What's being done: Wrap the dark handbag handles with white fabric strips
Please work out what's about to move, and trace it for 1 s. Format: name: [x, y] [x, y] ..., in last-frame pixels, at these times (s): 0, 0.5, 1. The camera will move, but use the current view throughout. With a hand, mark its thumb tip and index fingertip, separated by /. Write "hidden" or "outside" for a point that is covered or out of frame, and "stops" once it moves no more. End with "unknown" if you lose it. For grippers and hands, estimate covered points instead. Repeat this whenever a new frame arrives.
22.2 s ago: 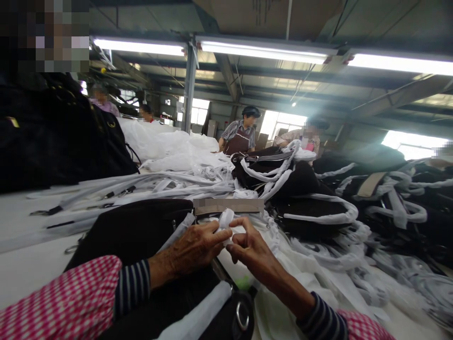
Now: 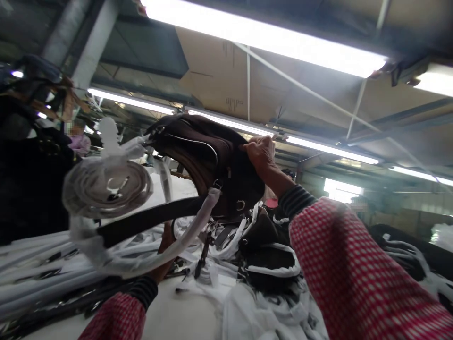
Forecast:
black handbag with white-wrapped handles: [209, 170] [218, 224] [219, 247]
white fabric strip: [113, 156] [160, 220] [193, 250]
right hand: [246, 143]/[247, 152] [239, 197]/[240, 201] [224, 226]/[228, 225]

